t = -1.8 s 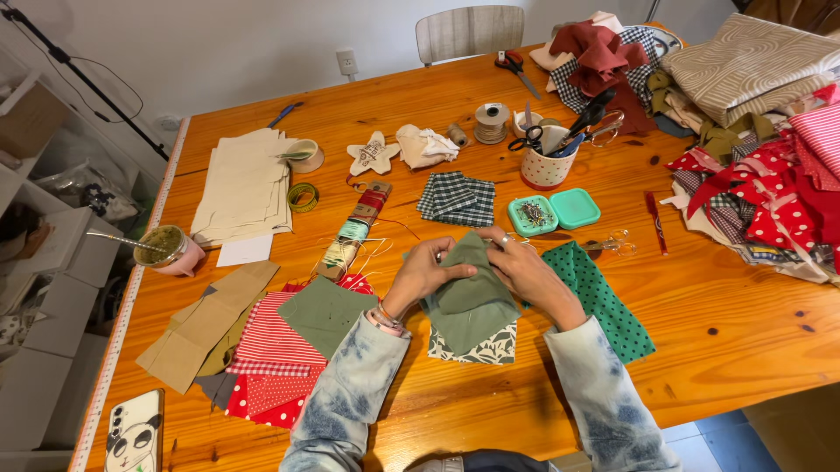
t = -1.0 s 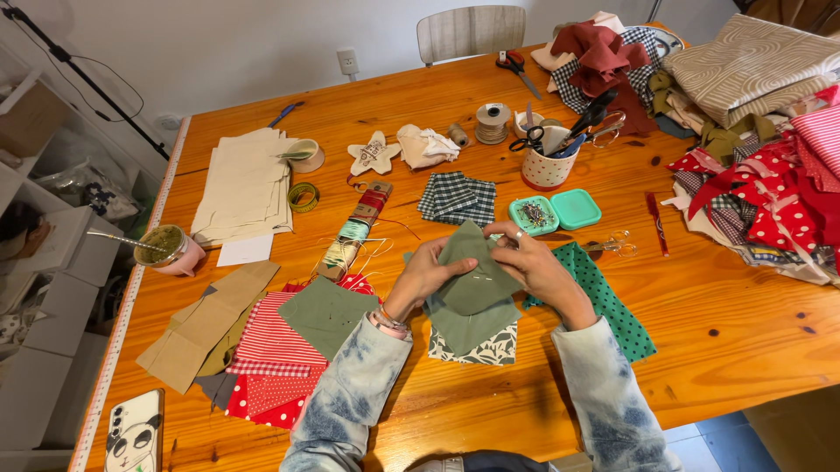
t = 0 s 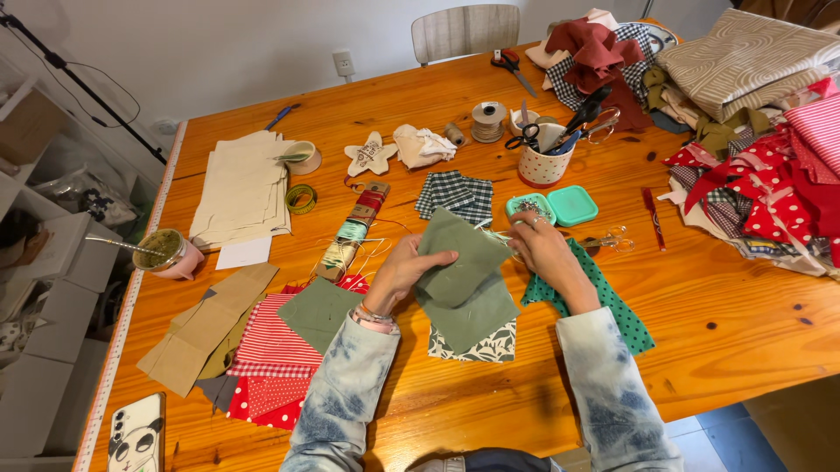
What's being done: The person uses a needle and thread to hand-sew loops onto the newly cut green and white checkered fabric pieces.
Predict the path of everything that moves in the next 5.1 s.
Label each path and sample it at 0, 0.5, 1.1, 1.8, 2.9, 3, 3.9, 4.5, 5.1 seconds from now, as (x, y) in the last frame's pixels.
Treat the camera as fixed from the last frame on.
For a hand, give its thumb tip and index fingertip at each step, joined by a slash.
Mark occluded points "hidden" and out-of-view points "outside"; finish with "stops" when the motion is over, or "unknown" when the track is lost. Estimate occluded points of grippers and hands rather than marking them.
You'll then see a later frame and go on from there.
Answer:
sage green fabric square: (461, 257) (474, 271) (464, 256) (459, 254) (461, 253) (464, 255) (456, 267) (331, 302) (330, 300)
sage green fabric piece with irregular edges: (471, 320) (471, 320) (471, 320) (471, 320) (471, 320) (471, 320) (471, 320) (451, 286) (477, 259)
cardboard card wound with colored threads: (353, 229) (353, 229) (353, 229) (353, 229) (353, 229) (353, 229) (353, 229) (360, 210) (361, 209)
left hand: (462, 256)/(455, 251) (475, 262)/(465, 263) (473, 249)/(468, 247) (472, 240)/(465, 242) (475, 239)/(470, 243) (472, 241)/(470, 243) (454, 255)/(455, 244) (386, 275)/(379, 239) (479, 263)/(480, 249)
right hand: (508, 239)/(512, 236) (479, 247)/(494, 216) (527, 217)/(530, 210) (539, 193)/(538, 196) (485, 246)/(481, 242) (484, 248)/(481, 244) (489, 224)/(480, 230) (470, 329)/(460, 317) (499, 244)/(502, 210)

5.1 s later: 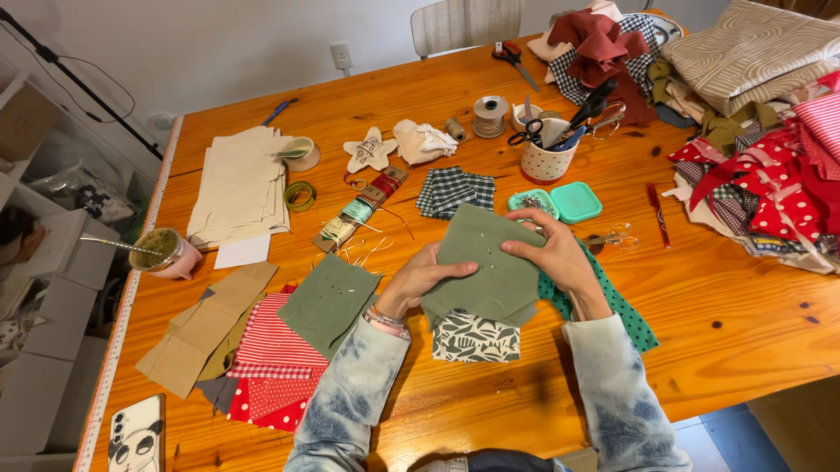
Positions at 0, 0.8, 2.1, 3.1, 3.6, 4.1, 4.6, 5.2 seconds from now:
sage green fabric piece with irregular edges: (483, 266) (480, 306) (468, 304) (465, 319) (468, 315) (468, 299) (471, 294) (477, 282)
left hand: (483, 264)/(483, 250) (474, 277)/(485, 260) (444, 255)/(443, 251) (453, 283)/(468, 270) (464, 290)/(468, 289) (471, 272)/(473, 264) (480, 270)/(457, 251) (484, 273)/(474, 257)
right hand: (502, 245)/(505, 210) (522, 245)/(523, 238) (489, 283)/(487, 285) (479, 261)/(474, 260) (480, 275)/(478, 272) (486, 272)/(484, 270) (491, 268)/(483, 268) (494, 264)/(486, 264)

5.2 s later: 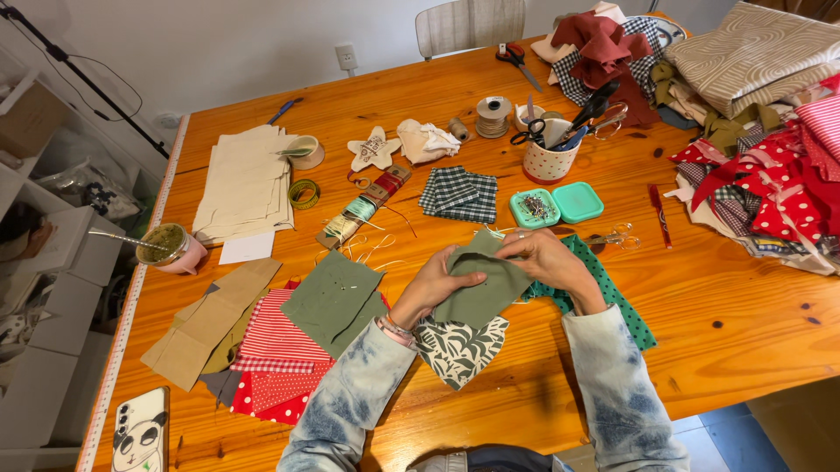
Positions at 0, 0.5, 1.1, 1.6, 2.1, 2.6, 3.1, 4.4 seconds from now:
sage green fabric piece with irregular edges: (479, 282) (478, 278) (476, 269) (475, 277) (477, 274) (478, 273) (476, 279) (468, 239)
left hand: (486, 274)/(477, 258) (491, 272)/(474, 261) (482, 268)/(469, 254) (476, 270)/(464, 254) (477, 270)/(463, 240) (481, 265)/(474, 251) (480, 273)/(469, 275) (471, 220)/(464, 229)
right hand: (496, 266)/(488, 265) (492, 261)/(482, 267) (481, 263)/(474, 262) (479, 267)/(471, 264) (498, 259)/(487, 249) (509, 250)/(483, 242) (498, 255)/(493, 257) (515, 213)/(511, 206)

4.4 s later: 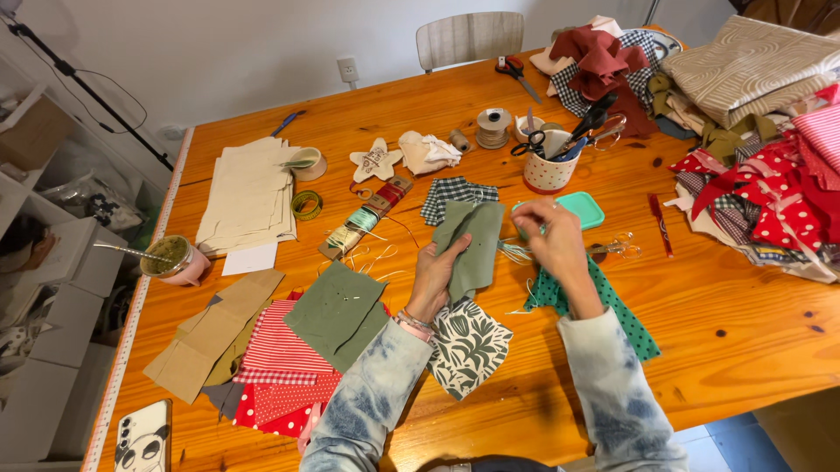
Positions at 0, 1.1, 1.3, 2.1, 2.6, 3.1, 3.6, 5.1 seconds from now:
sage green fabric piece with irregular edges: (470, 246) (475, 243) (474, 243) (475, 256) (470, 254) (352, 306) (326, 304) (326, 304)
green and white leaf-print fabric piece: (467, 346) (467, 346) (467, 346) (467, 346) (467, 346) (457, 342) (462, 325) (458, 301)
left hand: (473, 228)/(466, 237) (481, 225)/(477, 235) (480, 225)/(477, 236) (479, 240)/(478, 242) (457, 230)/(453, 224) (348, 274)/(340, 256) (454, 314)/(436, 285) (467, 287)/(462, 263)
right hand: (517, 221)/(512, 214) (486, 238)/(486, 243) (488, 237)/(486, 235) (487, 243)/(490, 237) (488, 244)/(495, 218) (462, 328)/(454, 293) (476, 286)/(476, 276) (483, 238)/(486, 238)

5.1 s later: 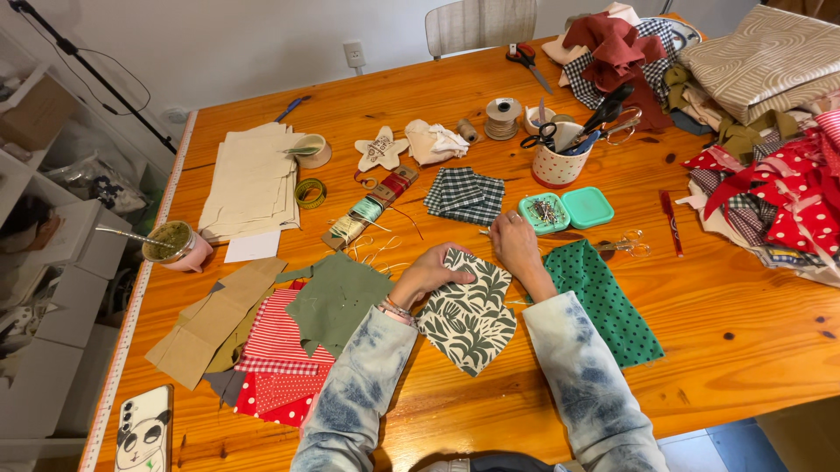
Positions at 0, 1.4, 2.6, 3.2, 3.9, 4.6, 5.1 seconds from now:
green and white leaf-print fabric piece: (470, 299) (477, 271) (467, 232) (445, 249) (452, 264) (464, 274) (469, 249)
large black-handled scissors: (605, 113) (605, 113) (627, 114) (539, 318) (516, 304) (515, 299) (505, 258)
left hand: (475, 281)/(470, 257) (481, 252)/(477, 255) (468, 218)/(470, 219) (448, 234)/(451, 239) (458, 251)/(421, 249) (459, 264)/(463, 262) (477, 242)/(478, 233)
right hand: (492, 231)/(495, 231) (610, 179)/(590, 166) (652, 128)/(678, 130) (601, 349)/(566, 386) (566, 327)/(538, 361) (573, 313)/(534, 350) (553, 262)/(513, 307)

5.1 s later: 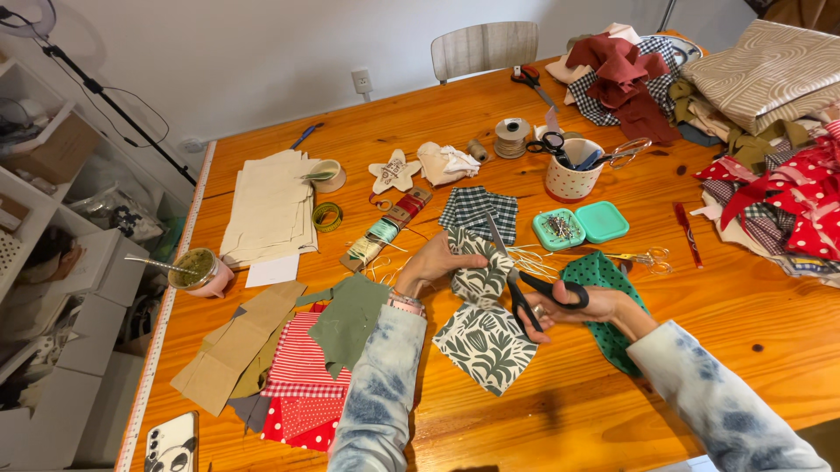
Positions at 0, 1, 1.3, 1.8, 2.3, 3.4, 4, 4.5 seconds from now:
large black-handled scissors: (514, 275) (511, 259) (507, 259) (537, 192) (595, 141) (605, 124) (601, 98) (603, 108)
left hand: (487, 260)/(487, 251) (476, 243)/(481, 235) (484, 255)/(489, 247) (475, 234)/(472, 236) (475, 236)/(475, 232) (476, 244)/(480, 245) stops
right hand: (562, 278)/(525, 324) (543, 270)/(518, 303) (542, 263)/(509, 299) (561, 227)/(558, 211) (605, 132)/(615, 133) (626, 127)/(625, 112) (598, 123)/(594, 109) (588, 110)/(603, 90)

